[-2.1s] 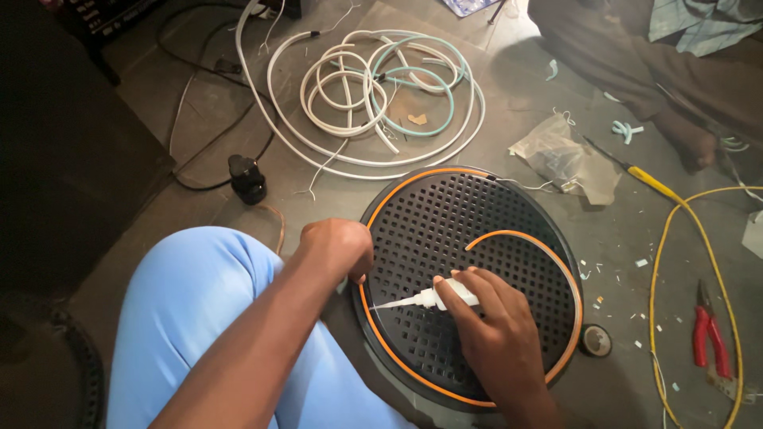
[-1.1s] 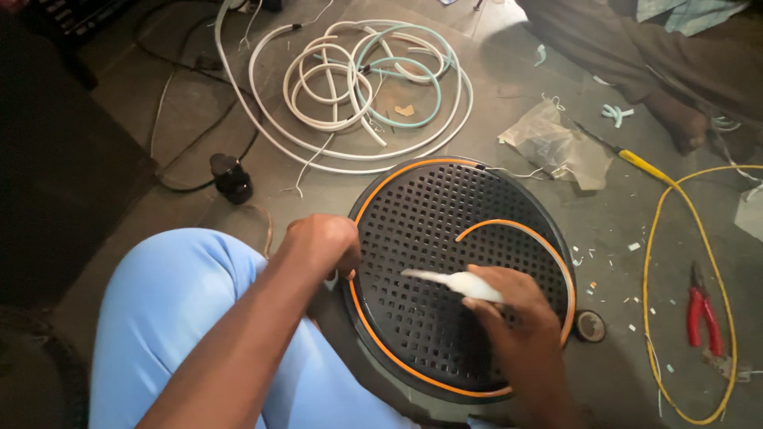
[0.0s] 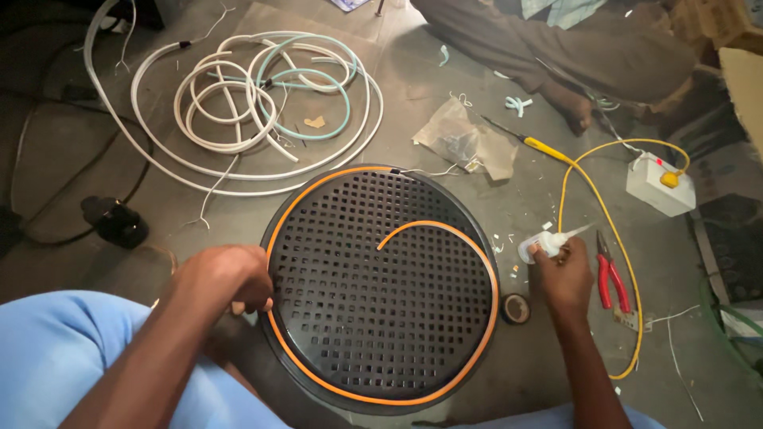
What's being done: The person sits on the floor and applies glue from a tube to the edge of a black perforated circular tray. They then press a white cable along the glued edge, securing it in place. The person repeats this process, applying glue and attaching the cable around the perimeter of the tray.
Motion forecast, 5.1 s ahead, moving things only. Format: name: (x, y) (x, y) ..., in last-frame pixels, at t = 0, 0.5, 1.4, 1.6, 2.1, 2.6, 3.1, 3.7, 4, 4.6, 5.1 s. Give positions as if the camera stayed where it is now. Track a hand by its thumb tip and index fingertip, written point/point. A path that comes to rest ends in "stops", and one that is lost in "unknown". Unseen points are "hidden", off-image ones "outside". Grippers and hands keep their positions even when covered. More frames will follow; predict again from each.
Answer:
white glue bottle: (542, 247) (538, 247) (538, 247) (538, 247) (538, 247) (538, 247) (538, 247) (538, 247) (538, 247) (552, 243) (377, 309)
orange flexible cable strip: (320, 381) (327, 384) (322, 383) (320, 383) (312, 367) (302, 367) (296, 354) (303, 360) (308, 365) (330, 377) (334, 380)
left hand: (261, 305)/(254, 303) (266, 301)/(251, 308) (268, 304)/(269, 305) (266, 299)/(270, 300) (247, 258)/(247, 256) (244, 264)/(238, 253) (252, 283)/(243, 265) (269, 309)/(249, 313) (260, 304)/(244, 304) (257, 305)/(248, 297) (254, 306)/(252, 296)
right hand: (533, 251)/(556, 246) (501, 284)/(516, 296) (463, 307)/(490, 323) (462, 308)/(480, 331) (455, 309)/(478, 334) (311, 365)/(306, 343) (300, 372)/(286, 357) (312, 377)/(299, 356) (511, 267)/(524, 274) (540, 246)/(544, 240) (385, 329)/(383, 296)

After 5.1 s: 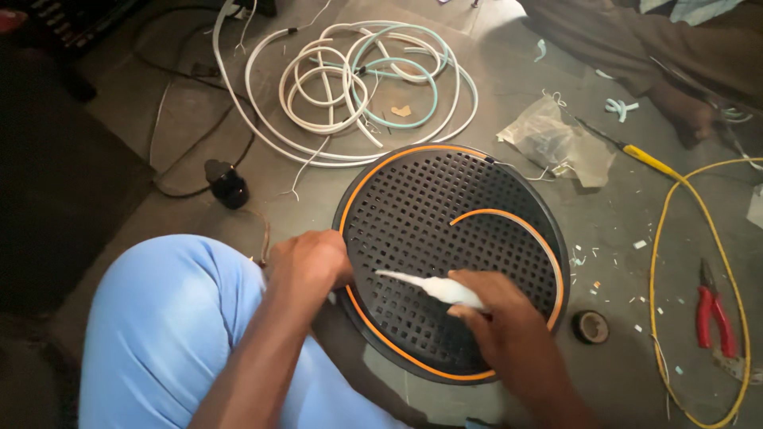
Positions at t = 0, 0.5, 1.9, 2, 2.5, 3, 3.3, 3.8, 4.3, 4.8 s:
white glue bottle: (451, 291) (448, 300) (460, 295) (466, 294) (475, 283) (650, 247) (635, 240) (608, 223) stops
orange flexible cable strip: (398, 350) (399, 354) (398, 352) (399, 351) (395, 349) (385, 334) (378, 330) (382, 338) (388, 337) (381, 331)
left hand: (337, 268)/(336, 260) (338, 270)/(338, 262) (333, 279)/(334, 270) (333, 280)/(334, 270) (336, 282)/(334, 271) (346, 284)/(342, 272) (346, 285)/(342, 273) (350, 284)/(346, 268) (348, 285)/(339, 269) (356, 281)/(341, 268)
right hand: (458, 310)/(459, 279) (449, 316)/(434, 285) (461, 312)/(447, 281) (462, 312)/(452, 278) (476, 304)/(479, 269) (636, 257)/(662, 241) (626, 244)/(650, 236) (598, 233)/(624, 223) (496, 302)/(500, 295) (396, 349)/(385, 332)

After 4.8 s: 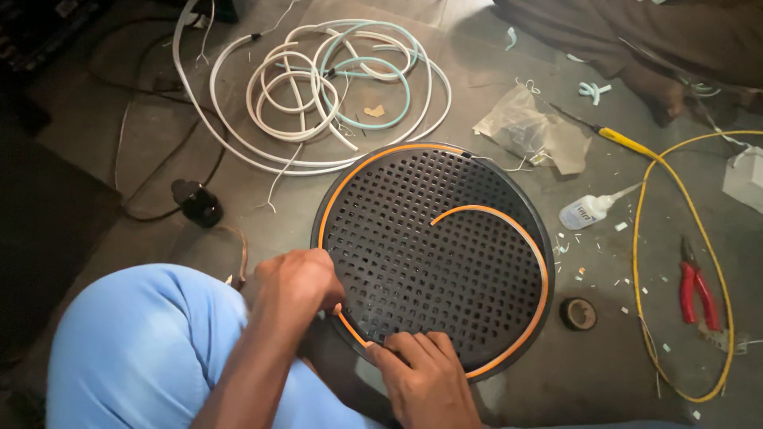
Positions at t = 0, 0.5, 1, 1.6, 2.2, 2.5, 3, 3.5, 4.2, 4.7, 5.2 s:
orange flexible cable strip: (367, 347) (367, 350) (368, 351) (372, 349) (382, 361) (391, 365) (371, 341) (363, 349) (351, 344) (366, 355) (365, 352)
left hand: (338, 298)/(323, 284) (343, 293)/(323, 282) (346, 289)/(321, 279) (349, 285)/(318, 280) (360, 273)/(326, 274) (363, 264)/(332, 245) (430, 384)/(436, 368) (453, 363)/(446, 352) (467, 361)/(465, 353) (479, 366)/(480, 361) (475, 379)/(480, 359)
right hand: (384, 365)/(371, 349) (376, 360)/(371, 352) (378, 365)/(371, 354) (390, 366)/(374, 350) (473, 323)/(491, 289) (537, 303)/(554, 280) (548, 299)/(565, 285) (512, 225)/(522, 218) (549, 208)/(550, 201) (539, 223)/(540, 207) (533, 323)/(540, 277)

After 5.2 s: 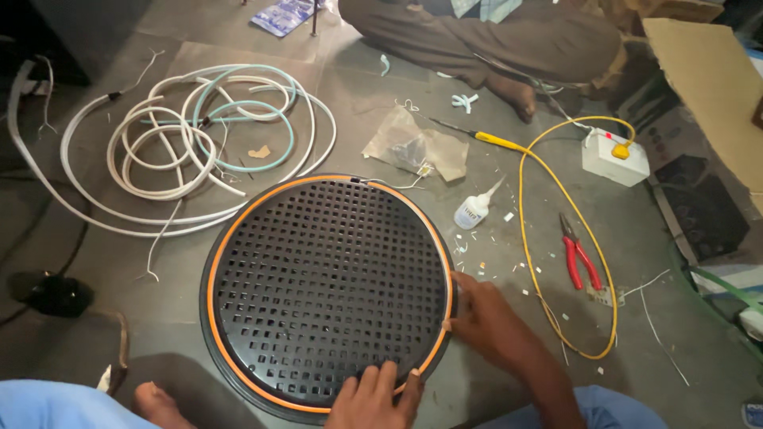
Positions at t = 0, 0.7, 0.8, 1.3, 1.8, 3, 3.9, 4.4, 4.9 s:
orange flexible cable strip: (288, 404) (453, 268) (452, 263) (447, 253) (449, 256) (292, 410) (277, 402) (235, 379) (311, 399)
left hand: (406, 396)/(408, 374) (358, 190)/(362, 178) (366, 183)/(370, 171) (375, 172)/(377, 175) (372, 174)/(374, 175) (393, 418)/(390, 384) (391, 392)/(392, 379) unknown
right hand: (447, 325)/(446, 279) (453, 300)/(457, 278) (456, 296)/(455, 271) (453, 289)/(450, 253) (455, 291)/(452, 251) (452, 303)/(451, 289) (430, 369)/(434, 371) (422, 379)/(428, 356) (427, 353)/(432, 348)

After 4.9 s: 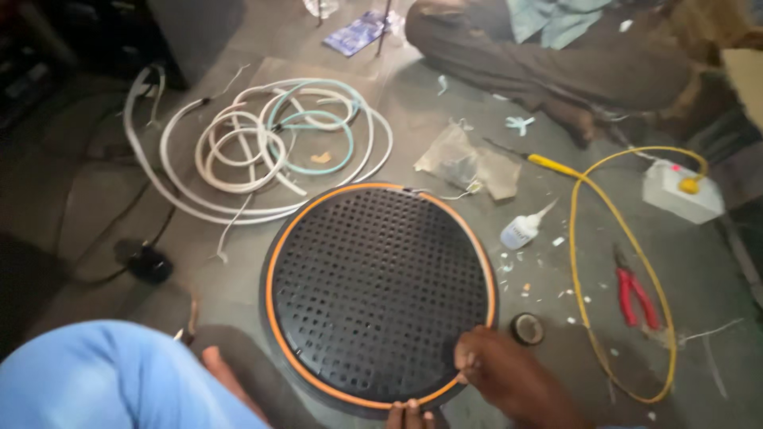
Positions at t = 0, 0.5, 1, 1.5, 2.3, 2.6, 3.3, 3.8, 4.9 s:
white glue bottle: (521, 230) (521, 230) (521, 230) (521, 230) (521, 230) (521, 230) (521, 230) (521, 230) (453, 366)
orange flexible cable strip: (348, 398) (340, 409) (347, 403) (335, 415) (336, 410) (339, 408) (350, 412) (339, 410) (353, 419)
right hand: (462, 370)/(468, 366) (450, 380)/(453, 379) (382, 419)/(375, 401) (368, 423)/(355, 415) outside/(358, 425) (375, 428)/(356, 417) (443, 369)/(438, 356) (562, 299)/(583, 295) (463, 388)/(457, 348)

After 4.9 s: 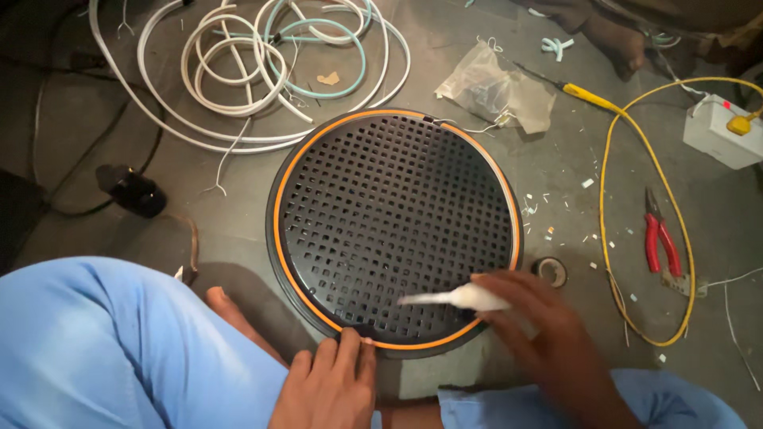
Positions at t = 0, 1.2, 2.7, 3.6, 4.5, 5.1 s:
white glue bottle: (479, 297) (466, 313) (512, 267) (516, 265) (555, 258) (554, 267)
orange flexible cable strip: (370, 342) (369, 344) (369, 345) (362, 339) (350, 333) (351, 331)
left hand: (361, 374)/(360, 336) (361, 380)/(363, 335) (359, 385)/(359, 342) (363, 376)/(365, 334) (444, 354)/(454, 327) (462, 366)/(467, 321)
right hand: (488, 318)/(485, 280) (489, 334)/(456, 302) (513, 285)/(516, 257) (513, 274)/(516, 245) (546, 263)/(552, 234) (542, 283)/(547, 249)

